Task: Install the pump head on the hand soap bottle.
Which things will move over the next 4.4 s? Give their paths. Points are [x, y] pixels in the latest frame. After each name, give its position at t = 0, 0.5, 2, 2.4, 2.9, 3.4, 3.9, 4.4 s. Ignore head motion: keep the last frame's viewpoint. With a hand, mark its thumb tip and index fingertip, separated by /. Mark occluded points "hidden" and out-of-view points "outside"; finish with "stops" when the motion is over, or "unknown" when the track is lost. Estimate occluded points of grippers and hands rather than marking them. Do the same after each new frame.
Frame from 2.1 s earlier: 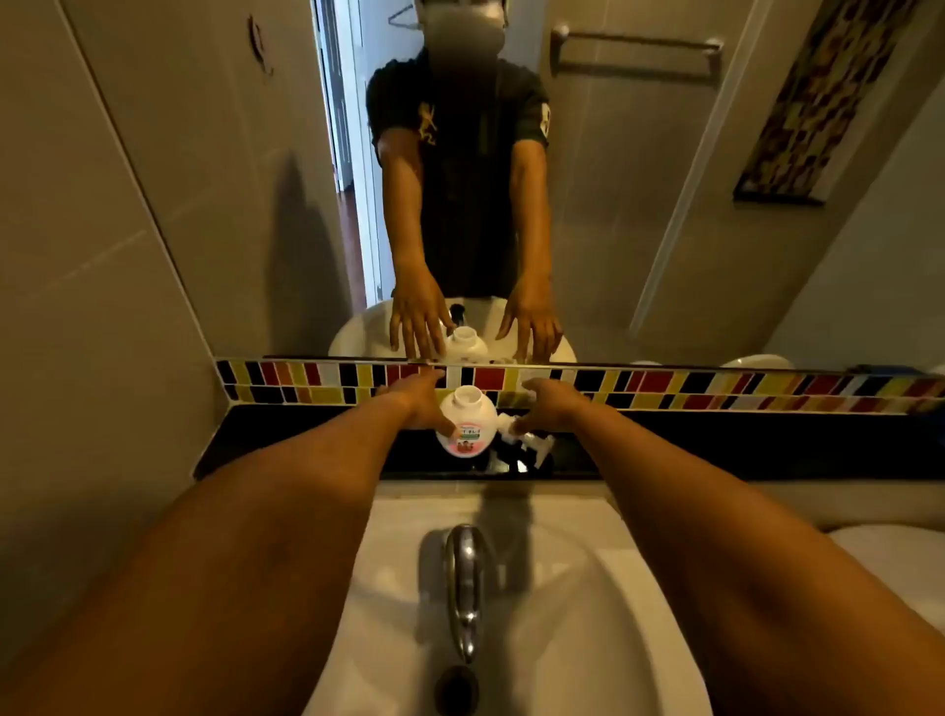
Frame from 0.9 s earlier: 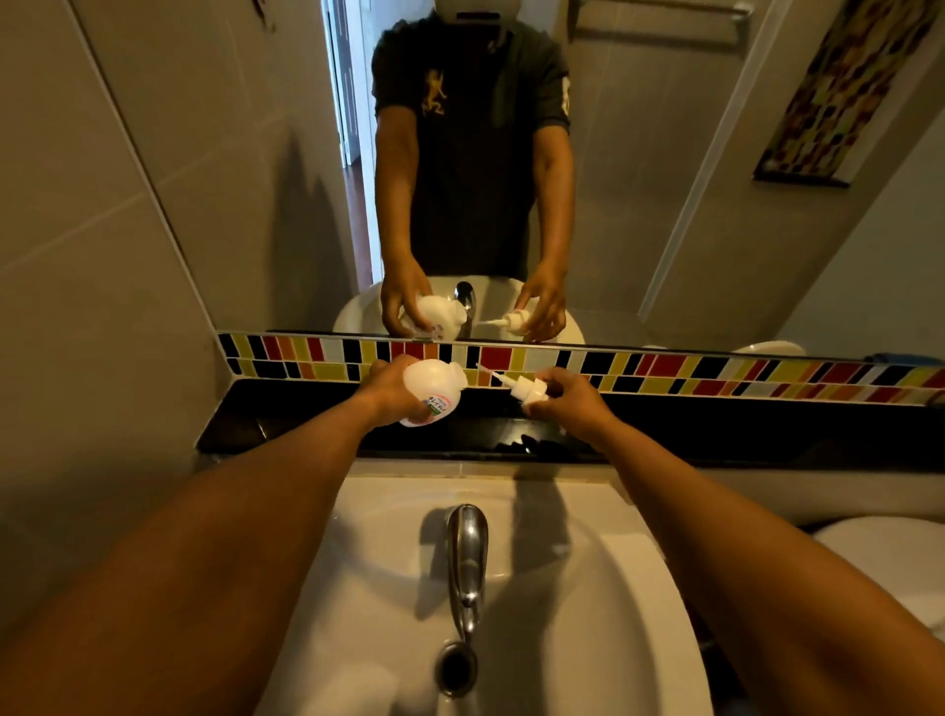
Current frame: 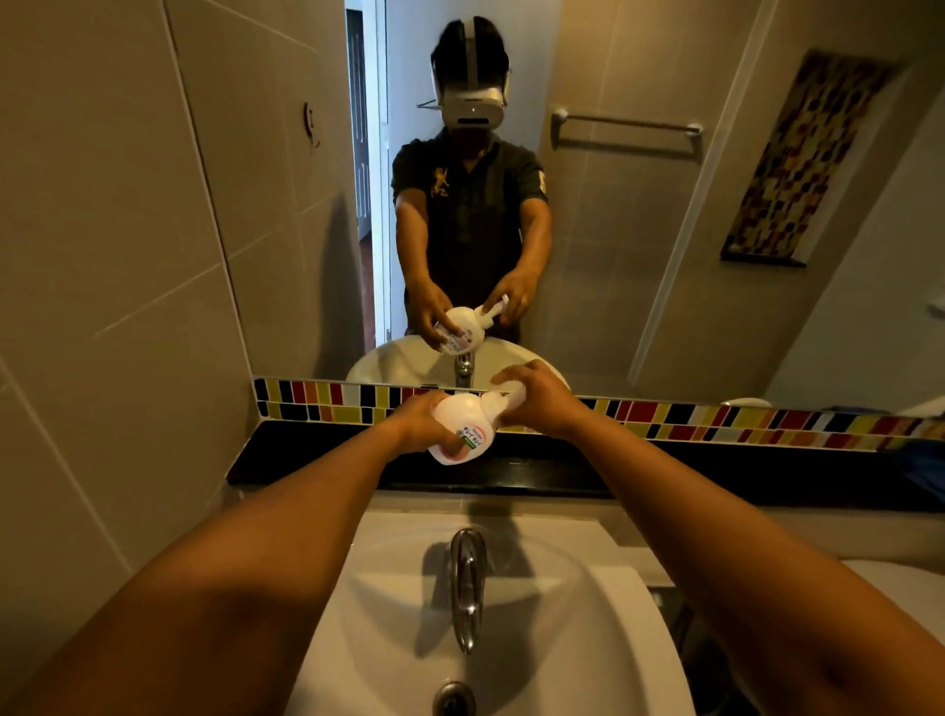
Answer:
white hand soap bottle: [461, 428] [470, 420] [475, 420] [477, 424] [475, 424] [475, 422] [486, 419] [484, 419]
white soap pump head: [503, 399] [510, 368] [522, 367] [520, 374] [522, 377] [521, 373] [534, 366] [532, 366]
left hand: [462, 453]/[457, 410] [474, 432]/[470, 408] [476, 429]/[474, 411] [478, 435]/[476, 411] [478, 437]/[477, 412] [478, 436]/[477, 411] [488, 432]/[485, 405] [486, 430]/[483, 404]
right hand: [496, 424]/[494, 379] [497, 391]/[494, 381] [500, 385]/[496, 385] [495, 384]/[495, 392] [499, 395]/[497, 389] [500, 393]/[498, 393] [499, 374]/[501, 391] [500, 370]/[500, 392]

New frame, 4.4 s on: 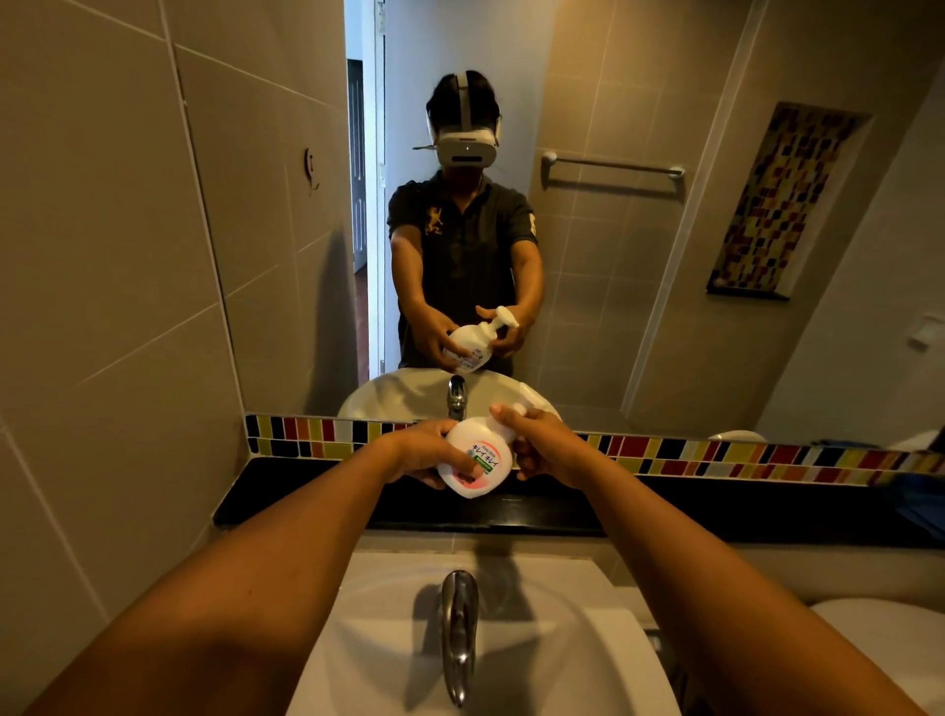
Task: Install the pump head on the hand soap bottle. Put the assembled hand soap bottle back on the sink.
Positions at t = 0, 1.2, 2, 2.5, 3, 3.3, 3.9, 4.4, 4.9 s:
white hand soap bottle: [475, 458] [506, 457] [482, 464] [473, 472] stops
white soap pump head: [523, 404] [549, 398] [497, 409] [479, 430] stops
left hand: [478, 469]/[475, 442] [516, 469]/[497, 436] [488, 476]/[472, 450] [475, 487]/[464, 455] stops
right hand: [491, 409]/[492, 430] [511, 408]/[515, 417] [489, 478]/[493, 451] [479, 490]/[486, 458] [474, 424]/[474, 404] [470, 427]/[475, 410] [487, 432]/[483, 407] [485, 435]/[483, 415] [484, 437]/[486, 416]

